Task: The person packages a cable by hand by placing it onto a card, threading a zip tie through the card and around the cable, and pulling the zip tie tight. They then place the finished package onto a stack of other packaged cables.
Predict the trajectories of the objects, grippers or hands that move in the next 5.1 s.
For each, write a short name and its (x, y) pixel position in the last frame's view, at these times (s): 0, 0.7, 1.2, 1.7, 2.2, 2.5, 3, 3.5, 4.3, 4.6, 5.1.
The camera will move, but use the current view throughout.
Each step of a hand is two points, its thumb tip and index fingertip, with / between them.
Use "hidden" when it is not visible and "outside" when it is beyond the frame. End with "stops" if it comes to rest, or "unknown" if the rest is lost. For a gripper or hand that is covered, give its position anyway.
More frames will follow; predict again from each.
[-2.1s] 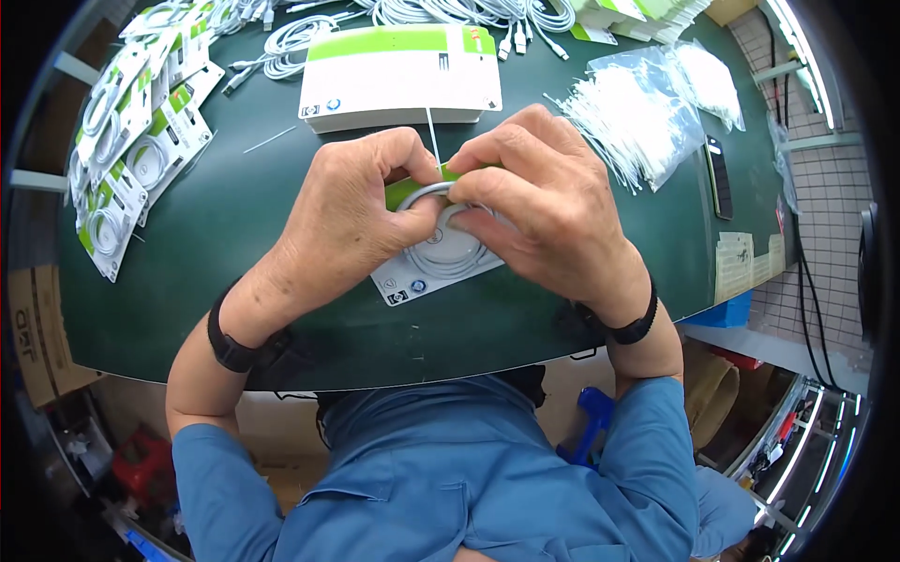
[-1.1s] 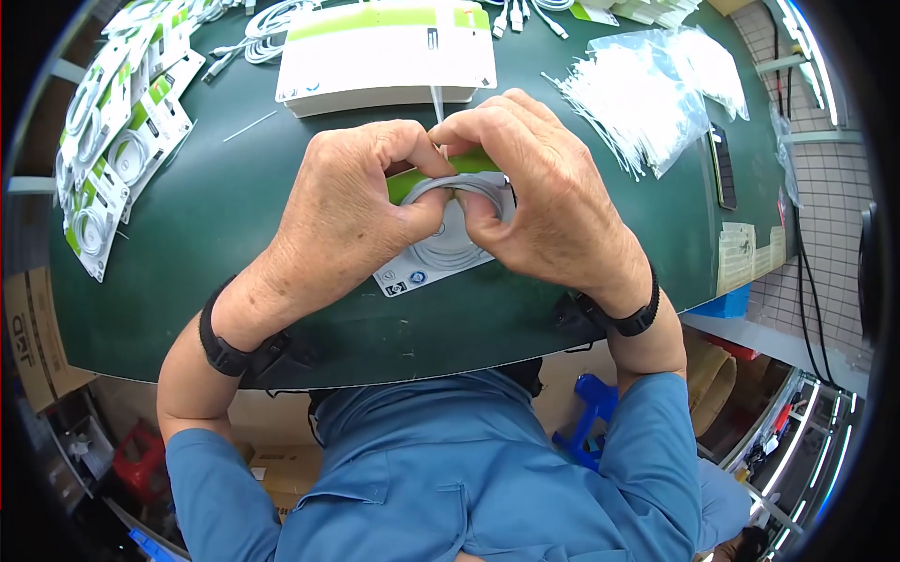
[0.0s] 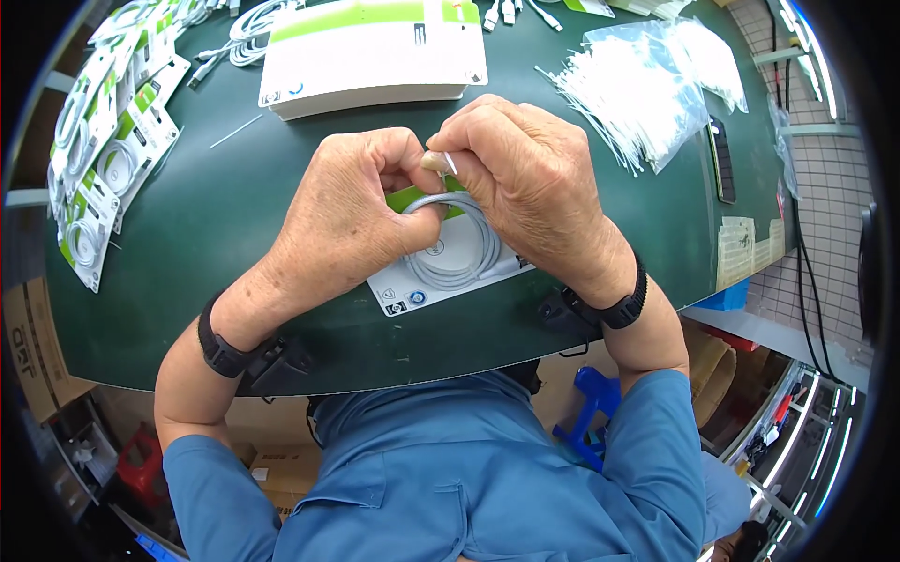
green and white packaging card: (453, 244) (454, 247) (452, 244) (456, 229) (448, 213) (441, 214) (440, 220) (442, 222) (469, 221) (474, 222) (468, 231)
coiled white USB cable: (450, 242) (452, 243) (445, 243) (442, 232) (432, 223) (426, 221) (424, 227) (426, 231) (430, 240) (435, 242) (431, 249)
white zip tie: (449, 164) (446, 158) (462, 195) (453, 191) (458, 188) (451, 188) (452, 192) (446, 194) (428, 198) (427, 201) (433, 183)
left hand: (428, 214)/(424, 200) (427, 220)/(430, 203) (432, 212)/(433, 194) (431, 201)/(450, 178) (413, 193)/(438, 174) (401, 192)/(429, 175) (402, 200)/(429, 179) (408, 202)/(432, 182) (380, 208)/(422, 182) (383, 211)/(424, 184) (399, 224)/(450, 186)
right hand: (447, 153)/(456, 151) (441, 150)/(454, 147) (459, 175)/(430, 153) (479, 234)/(443, 219) (477, 214)/(470, 211) (476, 225)/(487, 227) (467, 218)/(482, 226) (464, 225)/(465, 231) (499, 162)/(481, 107) (532, 162)/(452, 167) (456, 169)/(466, 157)

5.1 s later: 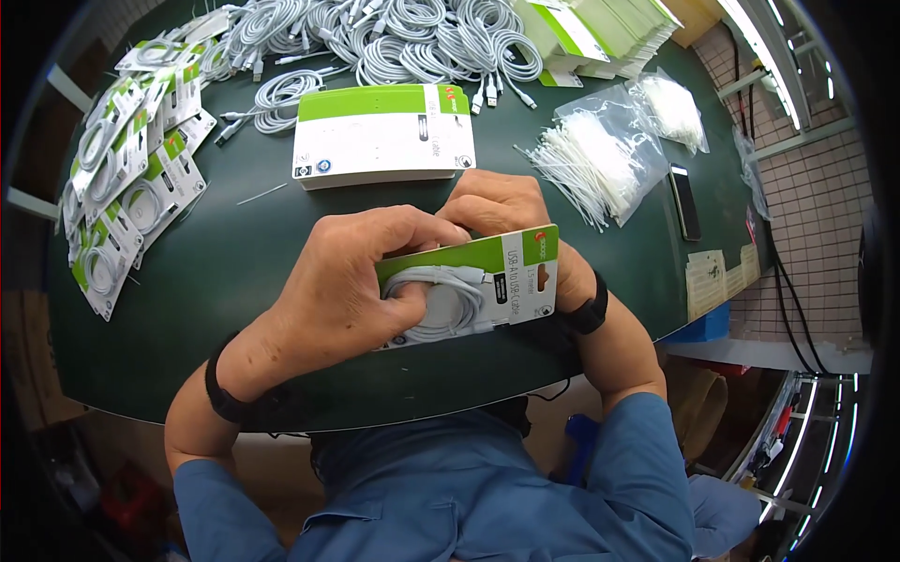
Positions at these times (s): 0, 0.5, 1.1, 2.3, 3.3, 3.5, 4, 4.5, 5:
green and white packaging card: (464, 287) (473, 288) (465, 290) (439, 172) (453, 184) (455, 180) (460, 179) (470, 180) (458, 183)
coiled white USB cable: (436, 301) (460, 296) (461, 296) (422, 216) (446, 223) (455, 216) (450, 217) (461, 210) (449, 215)
left hand: (410, 282)/(450, 252) (435, 306)/(470, 269) (438, 310)/(462, 277) (398, 204)/(389, 170) (452, 200)/(461, 163) (463, 197)/(470, 154) (459, 194)/(463, 162) (437, 194)/(441, 161) (460, 186)/(465, 157)
right hand: (452, 238)/(459, 228) (453, 227)/(452, 224) (454, 232)/(457, 230) (466, 200)/(439, 169) (486, 176)/(450, 158) (497, 167)/(456, 152) (488, 169)/(462, 151) (502, 161)/(476, 149) (480, 161)/(457, 146)

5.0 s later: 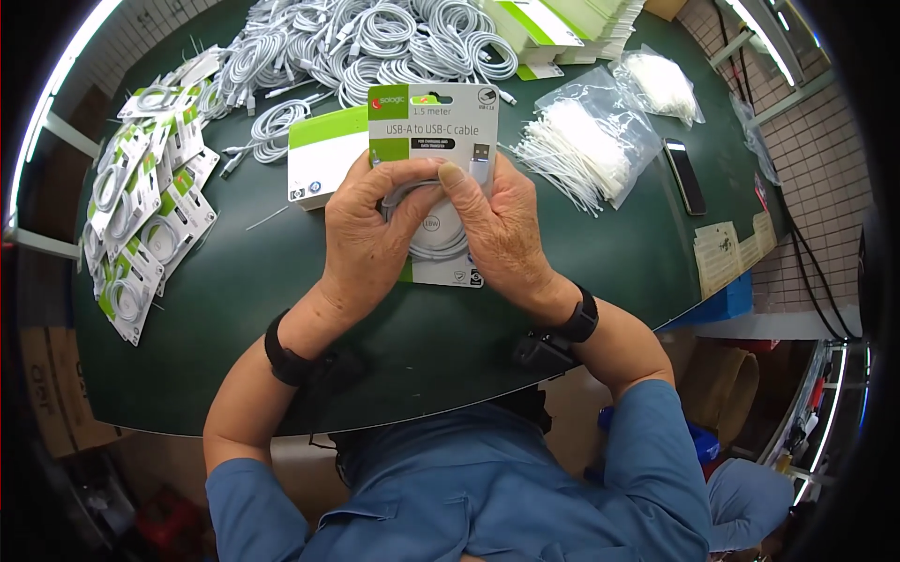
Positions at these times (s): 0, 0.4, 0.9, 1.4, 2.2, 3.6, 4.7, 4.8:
green and white packaging card: (433, 188) (467, 153) (453, 170) (444, 185) (453, 183) (486, 149) (436, 212) (418, 211)
coiled white USB cable: (429, 219) (459, 177) (456, 188) (446, 201) (454, 200) (470, 180) (441, 226) (424, 224)
left hand: (437, 192)/(437, 163) (428, 210)/(414, 150) (447, 244)/(472, 222) (439, 251)/(467, 233) (449, 247)/(483, 221) (464, 225)/(433, 175) (397, 209)/(324, 137) (395, 210)/(337, 157)
right hand: (446, 166)/(429, 154) (492, 132)/(469, 128) (478, 139)/(457, 141) (462, 147)/(438, 156) (469, 149)/(444, 157) (515, 144)/(498, 129) (475, 168)/(470, 119) (451, 172)/(450, 135)

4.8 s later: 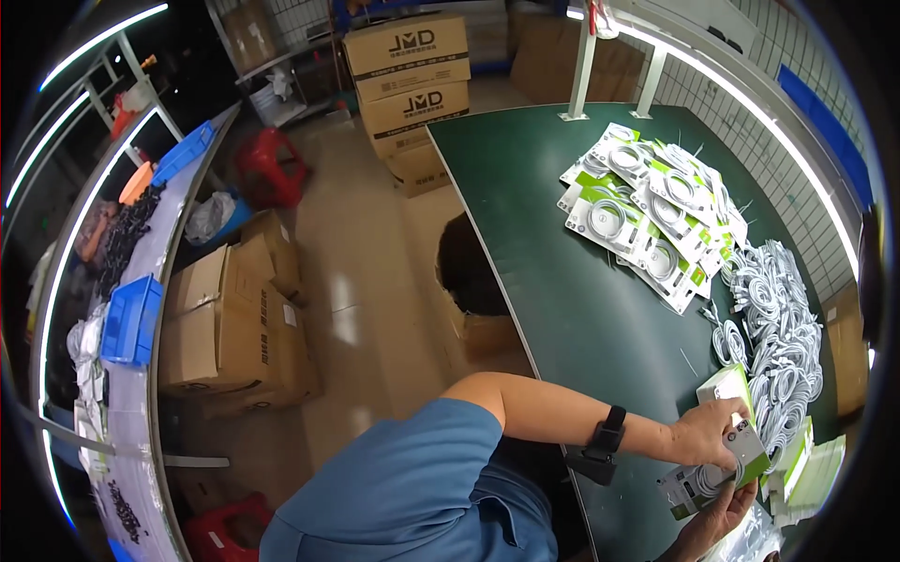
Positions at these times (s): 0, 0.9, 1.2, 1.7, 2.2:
green and white packaging card: (714, 471) (719, 488) (713, 481) (722, 478) (689, 458)
coiled white USB cable: (707, 476) (707, 497) (704, 488) (713, 487) (685, 466)
left hand: (724, 463)/(743, 418) (716, 488)/(729, 476) (715, 480)/(725, 468) (716, 473)/(728, 462) (694, 442)/(707, 438)
right hand: (735, 479)/(747, 468) (714, 497)/(729, 491) (714, 489)/(727, 482) (716, 531)/(720, 528) (707, 511)/(711, 511)

